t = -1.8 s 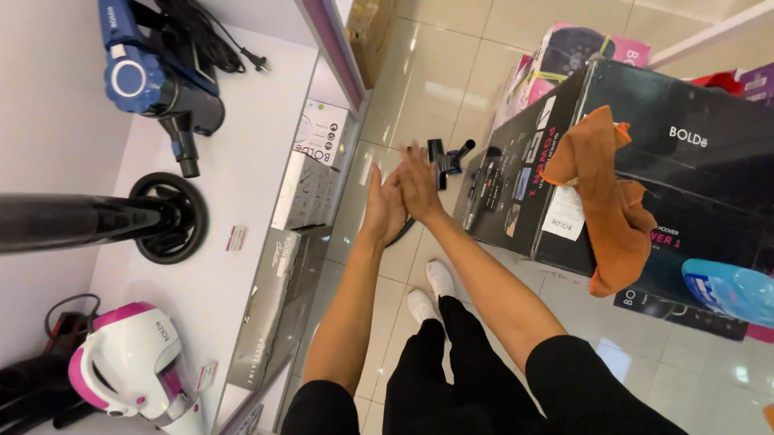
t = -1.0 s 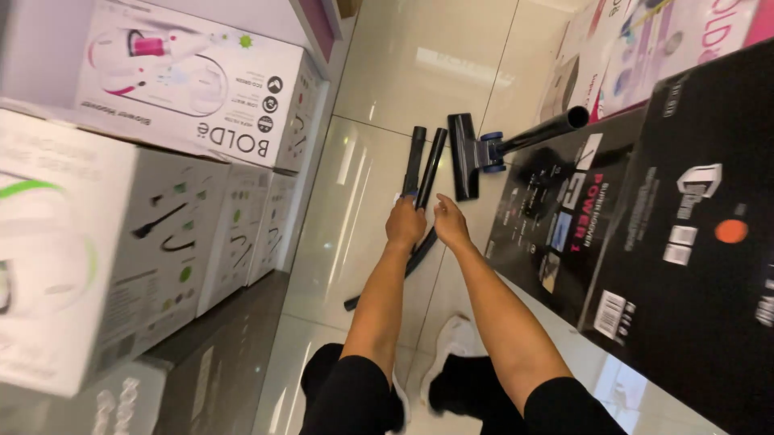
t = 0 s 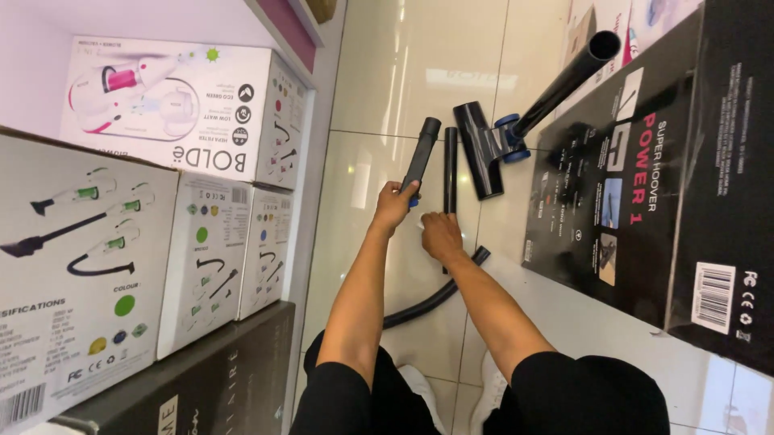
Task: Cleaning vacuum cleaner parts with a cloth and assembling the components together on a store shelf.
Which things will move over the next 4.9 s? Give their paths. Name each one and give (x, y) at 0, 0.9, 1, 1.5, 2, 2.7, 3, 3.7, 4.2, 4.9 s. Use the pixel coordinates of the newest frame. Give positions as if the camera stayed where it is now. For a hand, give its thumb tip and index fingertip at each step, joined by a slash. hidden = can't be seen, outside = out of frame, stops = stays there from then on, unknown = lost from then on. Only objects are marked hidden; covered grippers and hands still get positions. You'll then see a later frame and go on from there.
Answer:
wide black vacuum extension tube: (564, 85) (564, 85) (564, 85) outside hidden hidden hidden hidden hidden hidden
black and blue vacuum floor head: (485, 147) (485, 147) (471, 137) (511, 160) hidden hidden hidden hidden hidden hidden
black crevice nozzle with blue brush: (420, 160) (422, 170) (426, 195) stops
left hand: (417, 182)/(408, 188) (449, 187)/(422, 170) (493, 150)/(465, 120) outside unknown
right hand: (428, 227)/(424, 220) (456, 200)/(462, 192) (467, 197)/(473, 188) outside unknown

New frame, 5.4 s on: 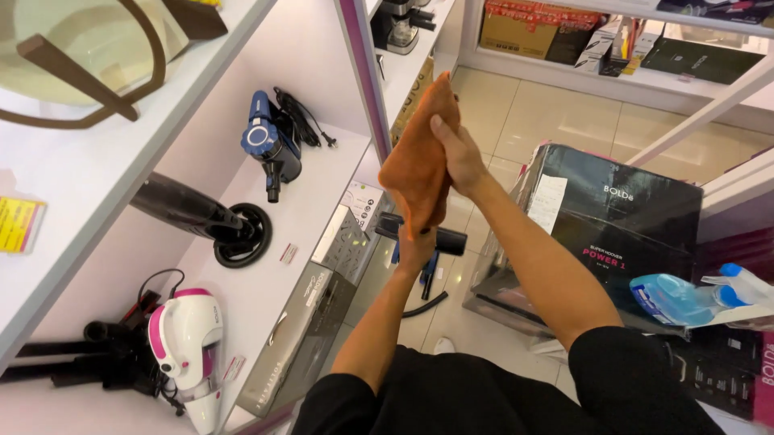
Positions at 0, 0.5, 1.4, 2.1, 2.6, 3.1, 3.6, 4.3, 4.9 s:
orange cleaning cloth: (420, 163) (473, 109) (453, 162) (433, 218) (471, 190) (461, 236) (401, 202) (430, 171) (421, 148)
wide black vacuum extension tube: (429, 163) (424, 164) (360, 148) (306, 189) (354, 262) (355, 144) (354, 152) (408, 204) (426, 205)
black and blue vacuum floor head: (421, 238) (436, 246) (419, 212) (431, 262) stops
left hand: (439, 220)/(432, 223) (436, 154)/(425, 128) (383, 129)/(377, 146) (328, 187)/(321, 197) (368, 247)/(363, 256) (356, 122)/(365, 144) (353, 123)/(358, 142) (402, 179)/(408, 180) (422, 188)/(424, 198)
right hand: (429, 119)/(416, 133) (554, 75)/(520, 72) (467, 158)/(463, 176) (446, 206)/(453, 203) (491, 164)/(482, 168) (472, 209)/(453, 234) (376, 200)/(388, 214) (417, 173)/(434, 160) (471, 116)/(446, 115)

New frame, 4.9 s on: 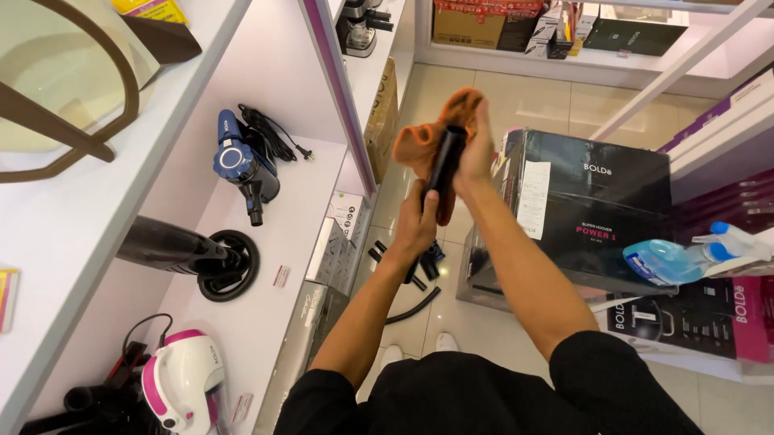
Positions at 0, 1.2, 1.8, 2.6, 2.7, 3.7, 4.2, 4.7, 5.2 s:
orange cleaning cloth: (432, 143) (456, 258) (457, 243) (465, 175) (465, 178) (559, 221) outside outside outside
wide black vacuum extension tube: (434, 199) (432, 147) (408, 143) (491, 124) (484, 129) (552, 252) outside outside outside
left hand: (431, 182)/(430, 192) (419, 135)/(445, 130) (383, 126)/(400, 122) (475, 203)/(445, 193) (484, 206)/(447, 189) (518, 313)/(526, 307) outside outside outside
right hand: (476, 105)/(450, 107) (447, 253)/(436, 239) (455, 231)/(455, 226) (493, 119)/(478, 127) (501, 118)/(465, 132) (624, 151)/(615, 149) outside outside outside

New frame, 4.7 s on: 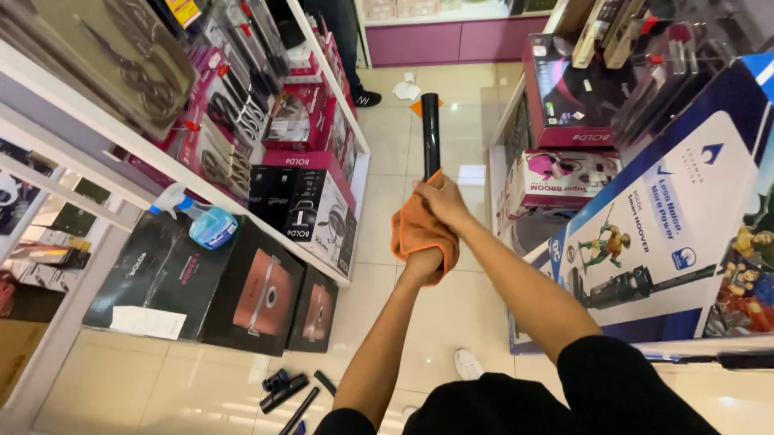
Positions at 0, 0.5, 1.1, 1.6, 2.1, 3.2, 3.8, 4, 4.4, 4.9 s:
orange cleaning cloth: (420, 230) (440, 225) (387, 263) (264, 375) (247, 392) (321, 390) (261, 379) (251, 391) (256, 404) (259, 387)
wide black vacuum extension tube: (432, 181) (411, 153) (301, 218) outside outside (292, 397) outside stops
black and blue vacuum floor head: (282, 389) (282, 389) (282, 389) (282, 389) (282, 389) (269, 393) (250, 408) (251, 416) (278, 414) (266, 414)
left hand: (443, 243)/(445, 242) (386, 122)/(394, 140) (312, 194)/(327, 205) (41, 400)/(78, 383) (125, 430)/(134, 430) (275, 378)/(262, 387) (250, 408)/(246, 415) (256, 407)/(248, 414) (273, 399)/(263, 403) (252, 411)/(247, 417)
right hand: (414, 183)/(422, 186) (415, 189)/(429, 190) (349, 213)/(347, 226) (231, 359)/(240, 350) (220, 375)/(231, 382) (302, 393)/(303, 386) (250, 368)/(249, 368) (239, 381)/(240, 384) (257, 414)/(246, 415) (245, 377)/(248, 374)

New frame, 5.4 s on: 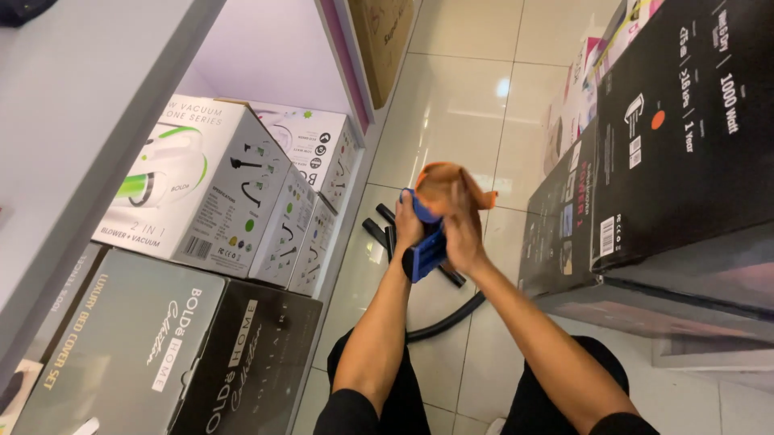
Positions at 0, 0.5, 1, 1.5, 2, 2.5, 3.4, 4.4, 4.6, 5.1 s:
orange cleaning cloth: (447, 188) (440, 195) (443, 191) (441, 196) (459, 234) (445, 199) (448, 231) (476, 196) (459, 196) (455, 222)
left hand: (399, 193)/(406, 195) (435, 210)/(421, 195) (434, 209)/(420, 196) (422, 206)/(409, 196) (434, 214)/(423, 202) (438, 210)/(423, 199) (443, 219)/(429, 205) (437, 212)/(427, 200) (440, 215)/(432, 204) (405, 204)/(413, 204)
right hand: (446, 213)/(448, 181) (449, 208)/(453, 195) (454, 203)/(444, 208) (447, 213)/(439, 223) (442, 217)/(443, 200) (449, 215)/(445, 216) (445, 211)/(447, 218) (477, 201)/(461, 201) (446, 217)/(441, 200) (464, 192)/(451, 201)

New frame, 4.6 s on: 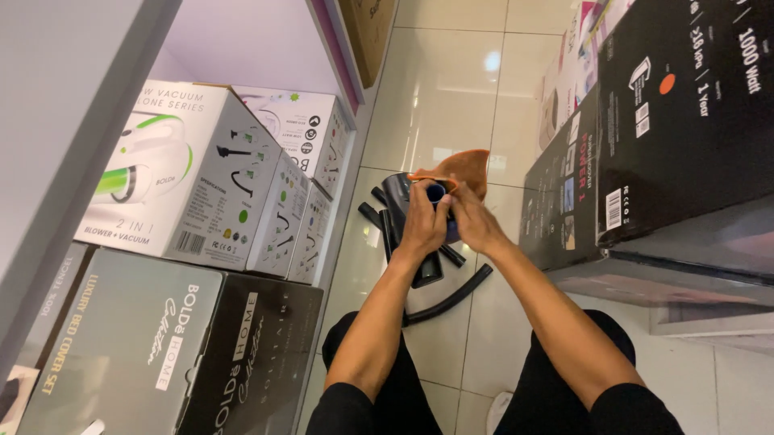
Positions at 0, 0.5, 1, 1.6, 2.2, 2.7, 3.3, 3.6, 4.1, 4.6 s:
orange cleaning cloth: (461, 174) (457, 201) (436, 197) (466, 167) (434, 228) (455, 187) (431, 205) (458, 157) (432, 187) (431, 205)
black and blue vacuum floor head: (418, 224) (436, 222) (395, 215) (423, 213) (456, 185) (424, 196) (423, 184) (435, 216) (417, 172) (396, 162)
left hand: (442, 195)/(433, 185) (405, 186)/(413, 186) (369, 188)/(384, 191) (383, 176)/(402, 182) (393, 172)/(411, 166) (410, 172)/(434, 174) (406, 175)/(435, 167) (421, 183)/(441, 177) (400, 160)/(421, 167) (372, 152)/(402, 136)
right hand: (449, 197)/(442, 179) (465, 170)/(452, 180) (425, 232)/(420, 208) (440, 191)/(447, 160) (473, 176)/(470, 183) (417, 217)/(415, 200) (403, 243)/(397, 223) (426, 180)/(422, 187) (404, 223)/(404, 194) (417, 240)/(425, 196)

